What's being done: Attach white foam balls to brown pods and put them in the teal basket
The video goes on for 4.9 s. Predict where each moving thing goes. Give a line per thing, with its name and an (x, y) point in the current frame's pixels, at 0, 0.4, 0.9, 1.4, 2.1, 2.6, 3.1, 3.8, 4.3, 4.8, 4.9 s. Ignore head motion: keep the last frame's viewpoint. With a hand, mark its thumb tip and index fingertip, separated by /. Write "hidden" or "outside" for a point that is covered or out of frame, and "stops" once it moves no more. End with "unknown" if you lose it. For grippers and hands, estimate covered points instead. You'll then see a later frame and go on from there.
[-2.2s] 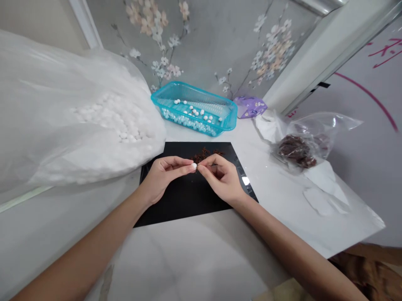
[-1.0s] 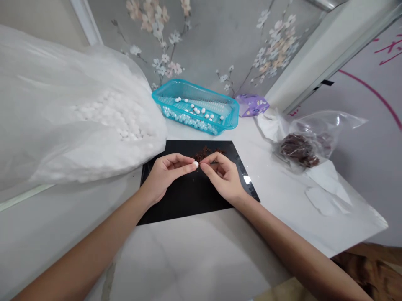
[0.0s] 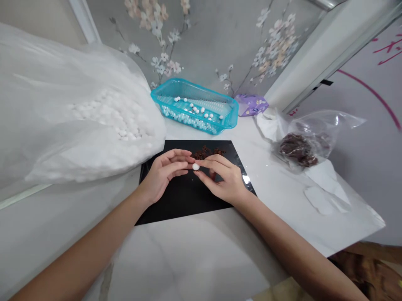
white foam ball: (196, 166) (214, 118) hidden hidden hidden hidden hidden hidden hidden hidden hidden
white foam ball: hidden hidden hidden hidden (175, 143) (182, 147) (189, 151) (191, 154) stops
small brown pod: hidden hidden hidden hidden hidden (189, 157) (197, 152) (197, 155) (195, 156) (195, 155) hidden
left hand: (188, 163)/(191, 154) (176, 153)/(186, 151) (160, 150)/(163, 147) (175, 146)/(179, 145) (171, 146)/(176, 142) (181, 148)/(183, 146) (190, 153)/(190, 149) (191, 158)/(191, 153) (191, 160)/(189, 153) (190, 157)/(189, 154) (189, 153)/(189, 155)
right hand: (199, 173)/(193, 166) (213, 123)/(214, 122) (123, 134)/(123, 132) (162, 129)/(165, 124) (188, 168)/(186, 167) (194, 158)/(191, 157) (200, 152)/(197, 152) (199, 155)/(198, 154) (199, 157)/(194, 155) (198, 156)/(194, 155) (195, 157)/(193, 155)

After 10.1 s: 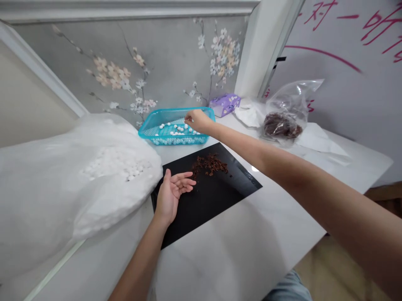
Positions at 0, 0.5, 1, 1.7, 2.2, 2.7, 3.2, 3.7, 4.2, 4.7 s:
white foam ball: hidden hidden hidden (185, 170) (185, 169) (186, 169) (187, 169) (189, 172) (193, 175) (193, 176)
small brown pod: hidden hidden hidden hidden hidden hidden hidden (201, 167) (200, 173) (198, 176)
left hand: (170, 169)/(192, 175) (173, 170)/(189, 178) (175, 173)/(185, 179) (183, 171)/(186, 170) (185, 171)/(185, 168) (187, 172)/(186, 169) (187, 172)/(187, 168) (190, 173)/(190, 169) (196, 178)/(193, 174) (196, 179)/(192, 175)
right hand: (186, 121)/(186, 123) (135, 165)/(130, 159) (134, 168)/(123, 167) (192, 172)/(185, 159) (216, 175)/(215, 174) (209, 170)/(210, 173) (215, 168)/(215, 170) (203, 165)/(204, 168) (201, 173)/(202, 175) (199, 175)/(201, 177)

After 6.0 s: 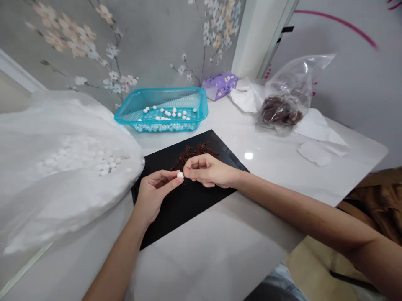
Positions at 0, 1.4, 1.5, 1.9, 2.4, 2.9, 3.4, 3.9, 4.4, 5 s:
white foam ball: (180, 175) (185, 165) (186, 163) (172, 114) hidden hidden hidden hidden hidden hidden
white foam ball: hidden hidden hidden hidden hidden hidden (152, 165) (153, 165) (176, 176) (183, 179)
small brown pod: (183, 174) (189, 165) (189, 163) hidden hidden hidden hidden hidden hidden hidden
left hand: (182, 181)/(178, 175) (181, 176)/(180, 171) (181, 176)/(180, 170) (179, 175)/(179, 169) (179, 181)/(180, 174) (151, 168)/(159, 166) (151, 166)/(152, 163) (152, 167)/(153, 165) (178, 177)/(178, 170) (185, 183)/(181, 176)
right hand: (180, 176)/(186, 177) (188, 165)/(192, 168) (190, 164)/(193, 166) (177, 114)/(180, 119) (106, 165)/(107, 160) (104, 157)/(108, 153) (160, 168)/(159, 163) (172, 173)/(171, 176) (194, 172)/(200, 170) (195, 176)/(189, 180)

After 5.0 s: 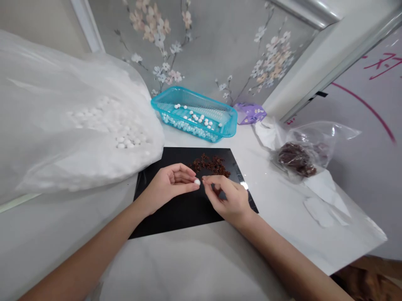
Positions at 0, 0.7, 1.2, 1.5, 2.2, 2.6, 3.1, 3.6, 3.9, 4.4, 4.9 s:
left hand: (199, 186)/(195, 178) (199, 188)/(191, 180) (198, 186)/(186, 181) (198, 186)/(183, 182) (199, 188)/(181, 182) (198, 187)/(179, 182) (198, 186)/(178, 181) (197, 187)/(175, 183) (197, 185)/(182, 179) (198, 184)/(184, 180) (198, 185)/(187, 180)
right hand: (210, 184)/(204, 185) (207, 188)/(201, 191) (203, 192)/(198, 189) (201, 193)/(199, 194) (201, 193)/(200, 200) (200, 192)/(202, 201) (201, 190)/(200, 189) (198, 193)/(202, 196) (198, 190)/(202, 187) (199, 190)/(199, 185) (196, 191)/(199, 174)

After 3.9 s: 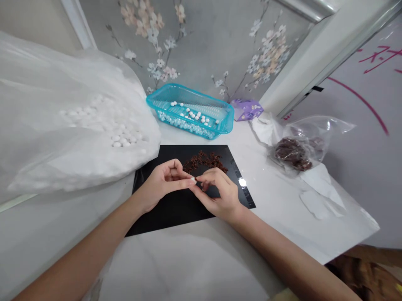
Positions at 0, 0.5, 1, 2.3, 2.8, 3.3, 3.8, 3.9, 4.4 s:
white foam ball: (193, 180) (195, 182) (195, 181) (193, 181) (211, 133) hidden hidden hidden hidden
white foam ball: hidden hidden hidden hidden hidden hidden hidden (162, 131) (187, 167)
left hand: (194, 182)/(179, 176) (195, 181)/(181, 177) (195, 182)/(183, 177) (194, 184)/(180, 177) (193, 179)/(187, 172) (192, 179)/(189, 174) (178, 162)/(185, 165) (174, 158)/(184, 158) (189, 170)/(192, 162)
right hand: (195, 187)/(198, 184) (196, 187)/(196, 182) (193, 188)/(195, 171) (195, 187)/(196, 182) (211, 136)/(210, 131) (161, 114)/(157, 114) (146, 126)/(146, 123) (163, 135)/(163, 133) (218, 165)/(222, 165)

